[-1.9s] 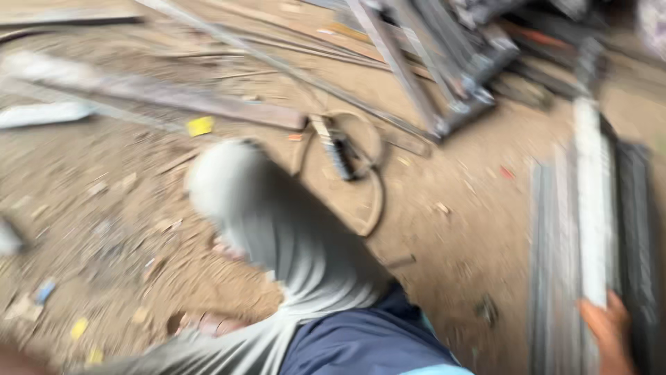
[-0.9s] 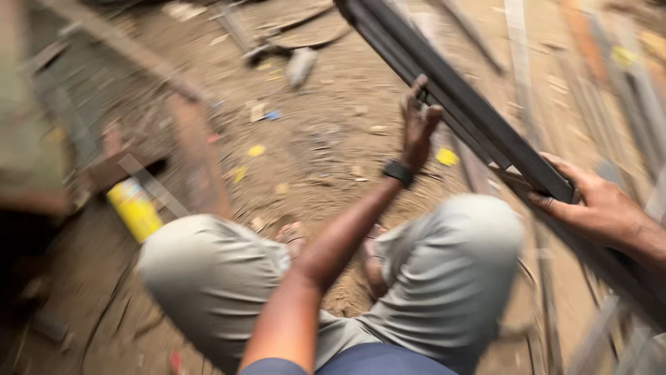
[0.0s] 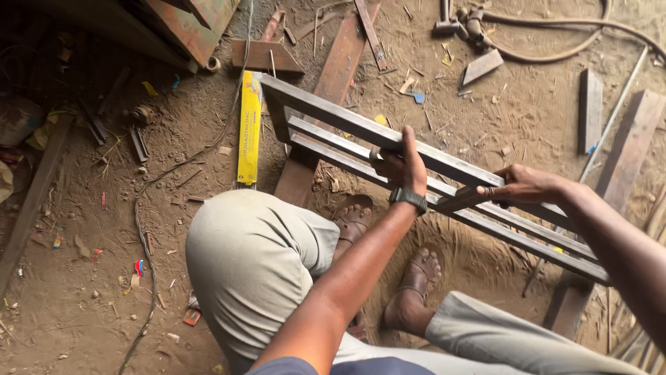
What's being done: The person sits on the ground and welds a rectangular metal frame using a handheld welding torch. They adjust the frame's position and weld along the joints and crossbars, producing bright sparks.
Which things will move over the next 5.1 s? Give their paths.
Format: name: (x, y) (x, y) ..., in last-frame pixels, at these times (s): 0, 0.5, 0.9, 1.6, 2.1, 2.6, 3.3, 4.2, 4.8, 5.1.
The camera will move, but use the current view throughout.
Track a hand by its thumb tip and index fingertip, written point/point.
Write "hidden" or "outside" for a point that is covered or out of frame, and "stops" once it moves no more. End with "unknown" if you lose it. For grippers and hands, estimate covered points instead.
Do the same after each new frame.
rectangular steel tube frame: (442, 190) (463, 168) (457, 164) (454, 169) stops
thin welding rod: (276, 89) (276, 89) (276, 89) (276, 89) (276, 89) (276, 89) (276, 89) (276, 91) (261, 117) (243, 144)
left hand: (411, 133)/(390, 144) (411, 194)/(398, 160) (413, 190)/(402, 155) (408, 201)/(397, 169) (416, 192)/(406, 157) (324, 144)/(310, 98) (357, 261)/(353, 249) (287, 101)/(279, 104) (272, 128)/(264, 126) (262, 155)/(257, 154)
right hand: (482, 192)/(490, 191) (453, 123)/(485, 122) (444, 106)/(475, 107) (609, 359)/(620, 351) outside (500, 347)/(513, 343) (460, 296)/(474, 284) (478, 294)/(496, 287) (503, 373)/(523, 361) outside

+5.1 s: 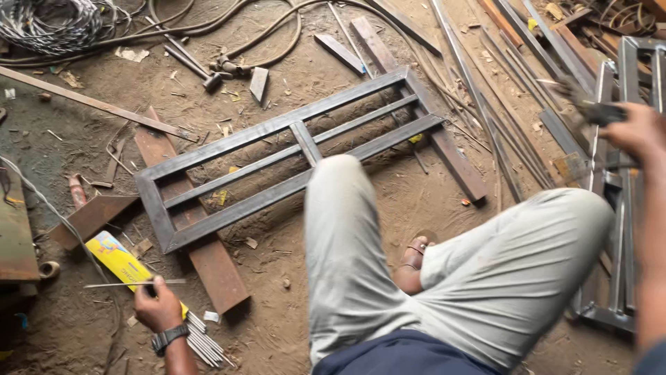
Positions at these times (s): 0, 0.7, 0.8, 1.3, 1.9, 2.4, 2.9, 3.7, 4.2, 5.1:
welding electrode holder with cable: (595, 109) (485, 141) (488, 141) (478, 131) (459, 130) stops
thin welding rod: (135, 283) (331, 21) (332, 41) (334, 84) (347, 129) (347, 135) (349, 139) (349, 141) (356, 132) (361, 138)
left hand: (158, 270)/(153, 275) outside (450, 0)/(446, 3) (356, 86)/(354, 91) (363, 125)/(361, 128) (364, 132)/(361, 136) (365, 134)/(361, 140) (365, 135)/(358, 142) (371, 127)/(366, 132) (370, 112)/(364, 127)
right hand: (580, 139)/(593, 115) (489, 123)/(485, 129) (490, 122)/(484, 132) (461, 143)/(480, 142) (445, 145)/(466, 137) (444, 147)/(466, 137) (442, 146)/(468, 133) (445, 147)/(470, 136) (446, 146)/(466, 138) (444, 143)/(474, 132)

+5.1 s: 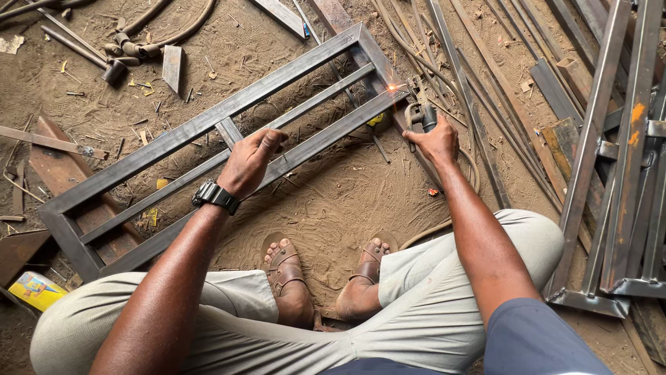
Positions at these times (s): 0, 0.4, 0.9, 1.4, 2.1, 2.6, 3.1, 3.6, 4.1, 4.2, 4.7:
right hand: (403, 130)/(441, 111) (402, 132)/(438, 113) (404, 130)/(434, 117) (404, 133)/(441, 113) (406, 131)/(434, 119) (403, 133)/(436, 116) (403, 135)/(435, 117) (400, 131)/(431, 116) (402, 133)/(441, 115) (402, 133)/(441, 114) (405, 133)/(425, 125)

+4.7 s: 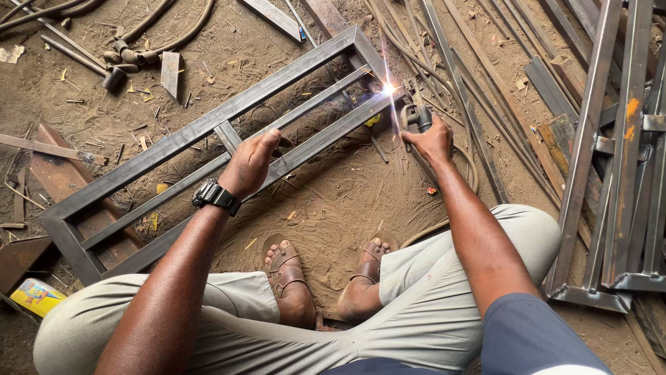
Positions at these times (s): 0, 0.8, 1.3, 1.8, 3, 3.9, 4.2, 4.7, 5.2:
right hand: (402, 131)/(422, 122) (397, 131)/(438, 109) (397, 131)/(430, 115) (395, 128)/(436, 105) (397, 132)/(430, 115) (396, 132)/(436, 110) (397, 133)/(434, 113) (399, 135)/(421, 125) (397, 132)/(425, 121)

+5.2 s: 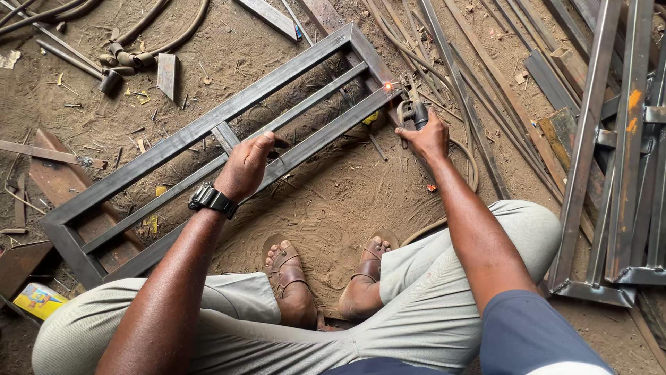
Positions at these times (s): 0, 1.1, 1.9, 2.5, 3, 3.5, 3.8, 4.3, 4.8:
right hand: (397, 128)/(425, 116) (395, 130)/(434, 109) (395, 127)/(435, 107) (396, 129)/(436, 108) (400, 123)/(425, 118) (397, 128)/(437, 108) stops

